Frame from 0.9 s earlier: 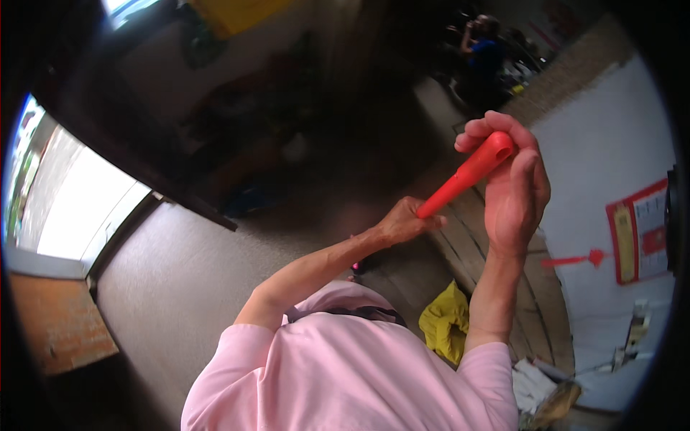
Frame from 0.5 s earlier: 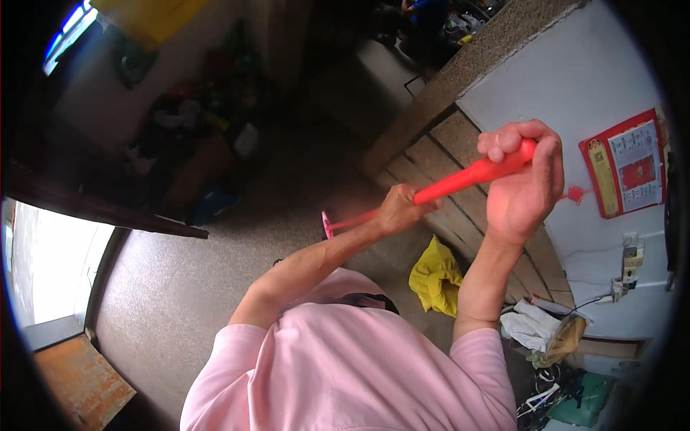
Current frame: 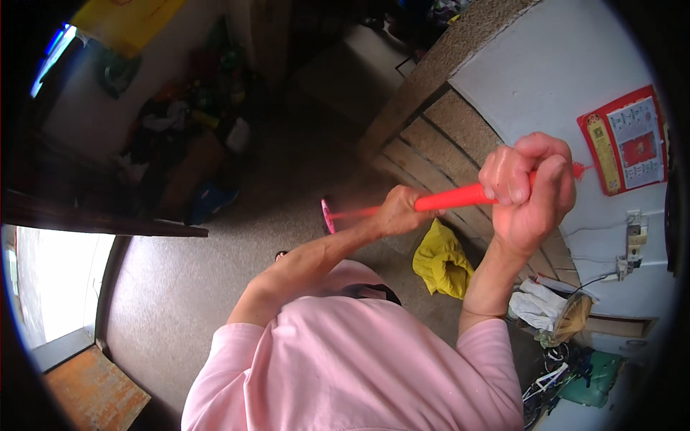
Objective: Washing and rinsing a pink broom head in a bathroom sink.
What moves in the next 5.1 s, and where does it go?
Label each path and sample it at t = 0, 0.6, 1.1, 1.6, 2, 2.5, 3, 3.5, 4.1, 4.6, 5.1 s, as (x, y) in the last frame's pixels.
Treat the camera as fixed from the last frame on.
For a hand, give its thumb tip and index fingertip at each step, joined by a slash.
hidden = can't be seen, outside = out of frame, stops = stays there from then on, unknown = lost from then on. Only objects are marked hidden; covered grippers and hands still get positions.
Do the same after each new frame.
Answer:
red-handled broom with pink head: (418, 204) (398, 212) (380, 207) (381, 200) (302, 212) (302, 245) (300, 243) (302, 243) (334, 205) (355, 197) (372, 221)
left hand: (441, 212)/(436, 210) (438, 219)/(439, 208) (400, 229)/(391, 204) (444, 206)/(438, 193) (82, 250)/(101, 213) (141, 330)/(153, 328) (165, 334)/(170, 340) (164, 330)/(168, 338) (268, 245)/(268, 245) (289, 229)/(288, 231) (294, 232)/(296, 234)
right hand: (566, 162)/(527, 145) (573, 221)/(527, 195) (586, 232)/(573, 194) (407, 232)/(392, 227) (328, 201)/(323, 201) (337, 202)/(338, 212) (331, 203)/(330, 212) (341, 208)/(336, 209) (333, 201)/(340, 194) (355, 182)/(358, 189) (397, 211)/(382, 209)

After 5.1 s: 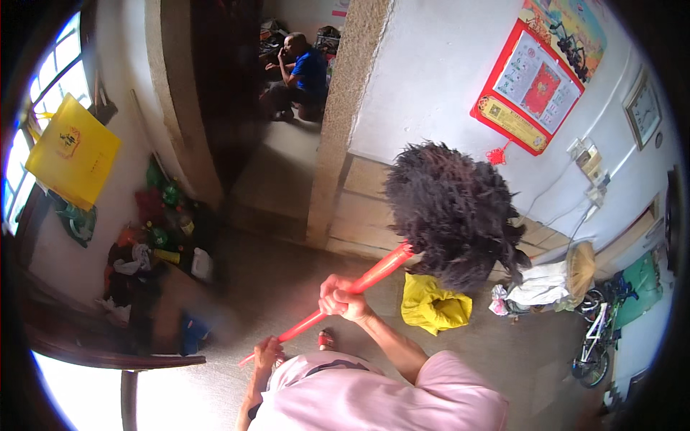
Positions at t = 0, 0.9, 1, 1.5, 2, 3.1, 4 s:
red-handled broom with pink head: (332, 305) (379, 258) (380, 261) (381, 251) (400, 255) (373, 321) (416, 281)
left hand: (275, 338)/(279, 339) (244, 398)/(246, 401) (244, 400)/(247, 403) (242, 381)/(245, 383) (241, 382)/(243, 386) (284, 334)/(288, 331) (273, 383)/(269, 382)
right hand: (337, 290)/(326, 293) (421, 217)/(418, 222) (413, 225)/(413, 229) (403, 220)/(405, 225) (402, 231)/(404, 232) (322, 367)/(327, 360) (405, 276)/(409, 282)

